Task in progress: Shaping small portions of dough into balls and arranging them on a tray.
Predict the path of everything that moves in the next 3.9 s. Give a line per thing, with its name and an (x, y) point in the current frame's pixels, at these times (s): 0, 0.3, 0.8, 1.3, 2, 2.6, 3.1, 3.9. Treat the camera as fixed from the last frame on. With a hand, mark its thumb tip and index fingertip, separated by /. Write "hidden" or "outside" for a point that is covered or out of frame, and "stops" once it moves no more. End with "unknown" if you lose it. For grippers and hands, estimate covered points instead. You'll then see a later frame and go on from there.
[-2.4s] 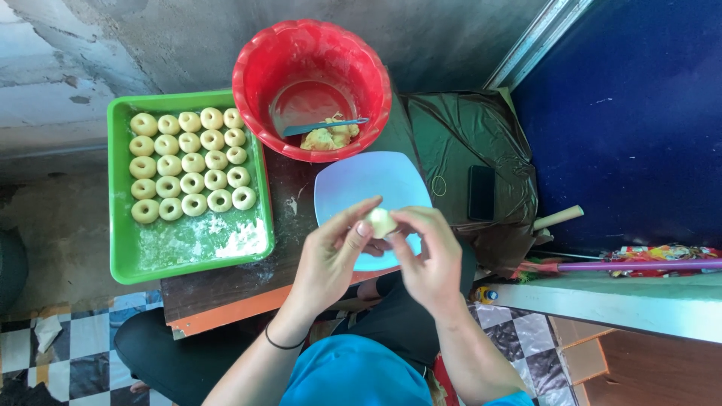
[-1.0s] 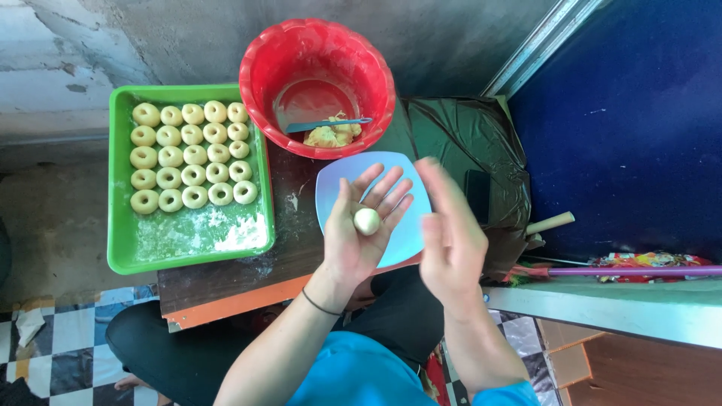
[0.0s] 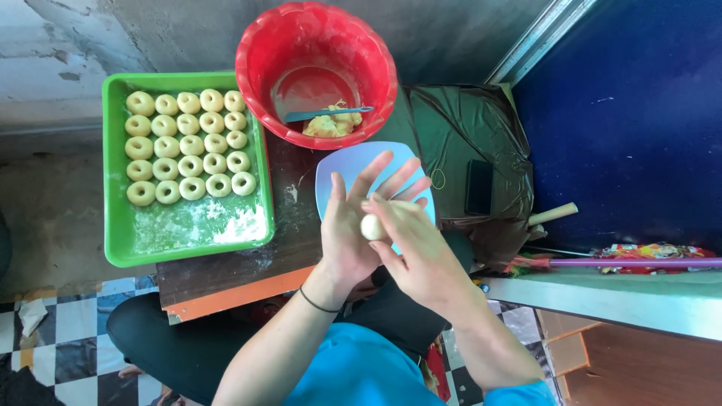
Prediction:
small pale dough piece: (373, 227) (365, 219) (386, 238) (375, 238) hidden hidden hidden hidden
left hand: (333, 172)/(387, 153) (323, 172)/(372, 156) (360, 187)/(404, 172) (359, 186)/(404, 183) (362, 231)/(362, 187) (344, 273)/(343, 198) (337, 234)/(374, 180) (351, 218)/(381, 177)
right hand: (369, 243)/(368, 199) (404, 238)/(440, 186) (459, 241)/(447, 182) (464, 220)/(453, 172) (341, 256)/(341, 193) (332, 310)/(324, 246) (334, 284)/(333, 213) (340, 259)/(340, 190)

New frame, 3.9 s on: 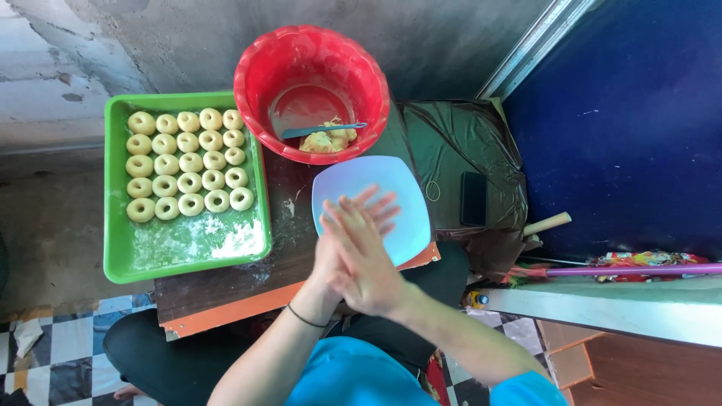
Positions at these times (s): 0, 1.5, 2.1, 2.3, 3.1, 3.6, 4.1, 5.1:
small pale dough piece: hidden hidden (369, 235) (382, 221) (350, 221) (217, 204) (226, 194) (346, 200)
left hand: (345, 229)/(374, 188) (308, 281)/(305, 211) (330, 182)/(379, 181) (387, 236)/(381, 211) (351, 224)/(350, 209) (211, 208)/(214, 197) (214, 199)/(221, 186) (337, 196)/(343, 201)
right hand: (334, 269)/(333, 201) (334, 240)/(337, 184) (372, 240)/(374, 219) (388, 225)/(389, 209) (359, 225)/(357, 218) (256, 221)/(263, 223) (254, 224)/(260, 224) (370, 222)/(352, 207)

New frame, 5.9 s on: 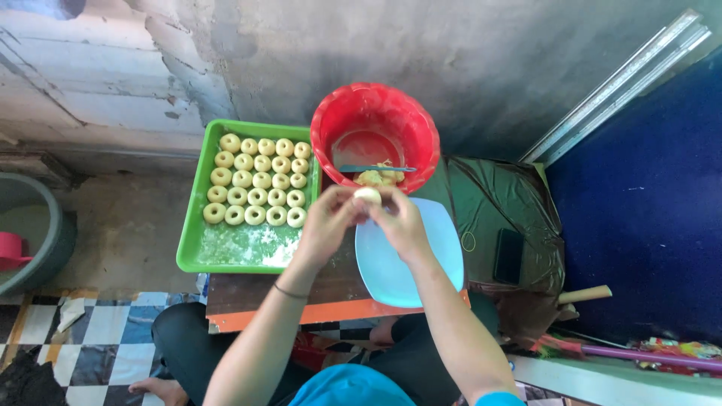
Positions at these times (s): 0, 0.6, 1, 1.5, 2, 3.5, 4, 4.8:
small pale dough piece: (367, 197) (347, 154) (348, 165) (350, 168) (352, 174) (342, 175) (340, 174) (332, 171)
left hand: (362, 198)/(362, 190) (342, 154)/(340, 147) (345, 165)/(346, 158) (347, 169)/(345, 167) (345, 161)/(362, 169) (331, 165)/(350, 172) (331, 160)/(347, 171) (321, 160)/(338, 159)
right hand: (360, 202)/(366, 193) (344, 157)/(344, 151) (347, 174)/(345, 168) (351, 173)/(353, 155) (357, 167)/(362, 147) (351, 170)/(346, 150) (350, 175)/(344, 155) (341, 174)/(332, 151)

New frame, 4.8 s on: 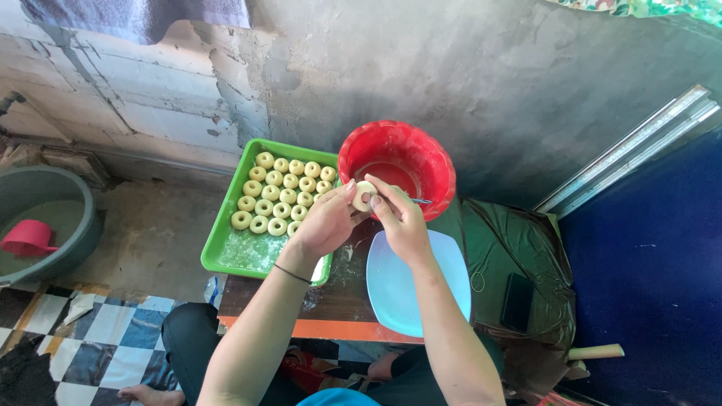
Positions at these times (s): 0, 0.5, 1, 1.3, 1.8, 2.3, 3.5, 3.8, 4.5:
left hand: (355, 184)/(370, 187) (356, 184)/(372, 186) (354, 183)/(367, 195) (355, 185)/(372, 193) (355, 183)/(370, 190) (348, 181)/(369, 185) (364, 184)/(380, 195) (361, 182)/(373, 201) (359, 183)/(378, 195)

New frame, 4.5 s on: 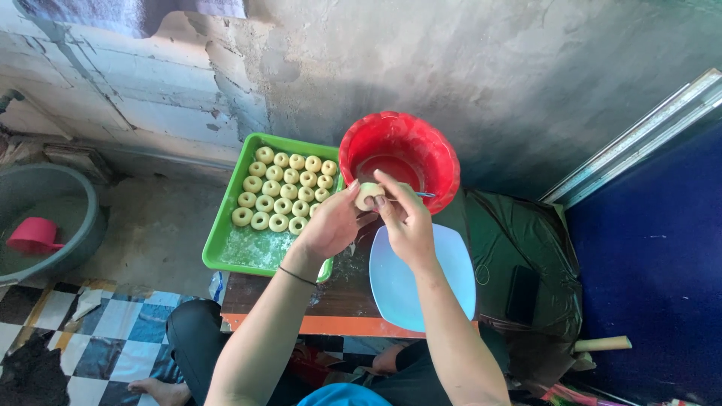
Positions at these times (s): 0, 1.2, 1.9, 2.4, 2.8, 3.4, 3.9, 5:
small pale dough piece: (369, 196) (365, 179) (361, 187) (365, 182) (373, 182) (371, 176) (368, 178) (371, 183)
left hand: (360, 179)/(379, 191) (364, 159)/(377, 165) (383, 175)/(382, 181) (352, 148)/(385, 150) (381, 177)/(374, 183) (374, 169)/(379, 179) (365, 162)/(378, 170) (367, 167)/(382, 176)
right hand: (380, 199)/(378, 173) (358, 203)/(354, 194) (360, 224)/(364, 213) (361, 184)/(369, 175) (372, 180)/(381, 177) (375, 175)/(377, 165) (374, 176)/(372, 160) (376, 181)/(374, 165)

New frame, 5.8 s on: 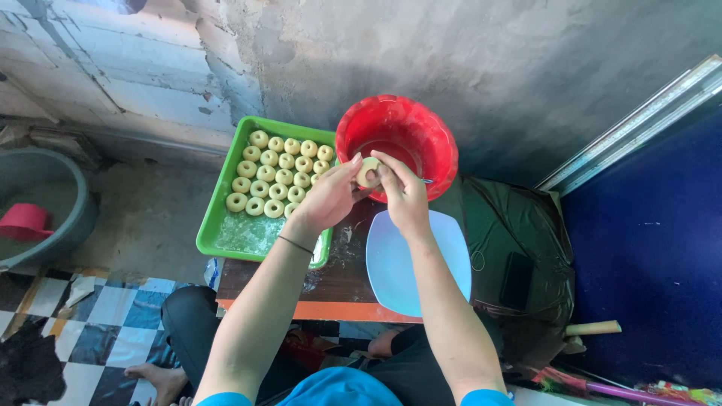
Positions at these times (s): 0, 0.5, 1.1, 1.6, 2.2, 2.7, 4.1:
left hand: (361, 155)/(376, 163) (361, 154)/(373, 163) (367, 158)/(380, 169) (365, 156)/(381, 162) (365, 161)/(381, 169) (365, 151)/(384, 162) (363, 172)/(379, 162)
right hand: (380, 165)/(372, 151) (372, 171)/(367, 154) (384, 170)/(380, 155) (384, 171)/(379, 154) (382, 170)/(378, 150) (381, 174)/(378, 152) (359, 225)/(350, 174)

